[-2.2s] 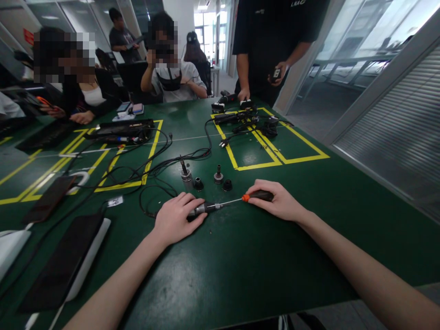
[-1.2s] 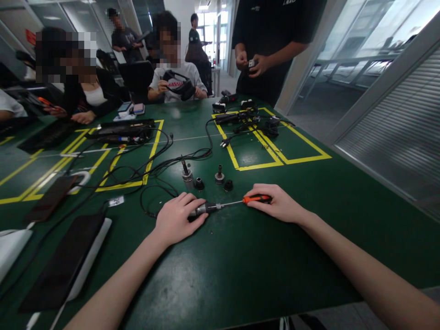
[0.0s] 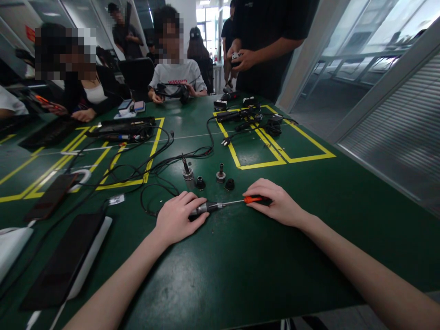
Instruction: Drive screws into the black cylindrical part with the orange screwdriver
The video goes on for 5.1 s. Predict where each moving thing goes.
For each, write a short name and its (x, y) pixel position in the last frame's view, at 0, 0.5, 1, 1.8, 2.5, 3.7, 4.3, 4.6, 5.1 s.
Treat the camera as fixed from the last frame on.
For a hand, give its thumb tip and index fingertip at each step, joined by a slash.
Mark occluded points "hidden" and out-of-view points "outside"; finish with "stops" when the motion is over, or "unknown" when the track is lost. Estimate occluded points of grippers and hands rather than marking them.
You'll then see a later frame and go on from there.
right hand: (248, 202)/(241, 199) (249, 202)/(244, 203) (243, 204)/(237, 204) (240, 200)/(237, 204) (240, 199)/(238, 205) (238, 204)/(234, 201) (249, 200)/(250, 198) (252, 195)/(248, 199) (250, 192)/(245, 197)

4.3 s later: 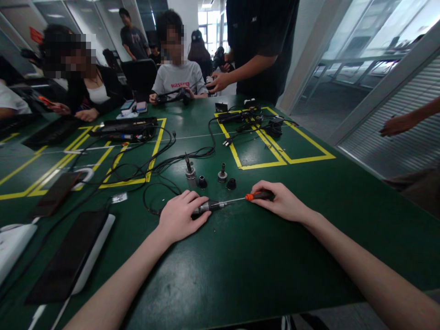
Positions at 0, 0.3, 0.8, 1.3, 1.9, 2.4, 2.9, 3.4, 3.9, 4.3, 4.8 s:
right hand: (251, 199)/(251, 198) (253, 195)/(249, 198) (252, 192)/(247, 196) (252, 190)/(250, 196) (253, 192)/(252, 192) (253, 196)/(253, 190) (253, 195)/(253, 189) (252, 195)/(254, 190) (253, 190)/(257, 192) (254, 189)/(257, 192) (253, 189)/(256, 197)

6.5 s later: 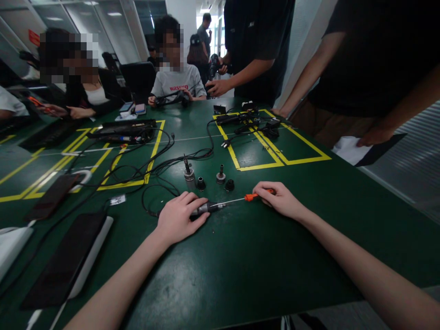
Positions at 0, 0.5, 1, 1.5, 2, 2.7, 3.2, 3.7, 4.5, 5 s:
right hand: (251, 189)/(254, 199) (251, 191)/(251, 202) (250, 197)/(248, 200) (249, 202)/(248, 202) (250, 202)/(247, 202) (248, 205)/(248, 204) (247, 204)/(244, 204) (248, 204)/(242, 202) stops

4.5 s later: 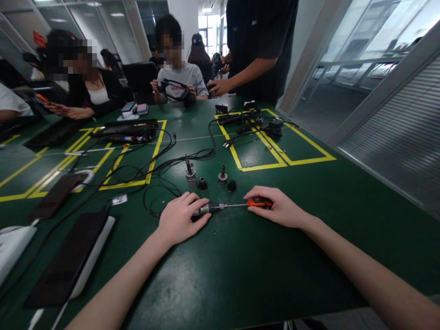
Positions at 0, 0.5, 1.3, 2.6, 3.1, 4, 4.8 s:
right hand: (248, 208)/(243, 203) (249, 207)/(243, 200) (251, 197)/(242, 199) (251, 198)/(249, 196) (250, 198)/(250, 206) (248, 208)/(250, 205) (249, 209)/(245, 205)

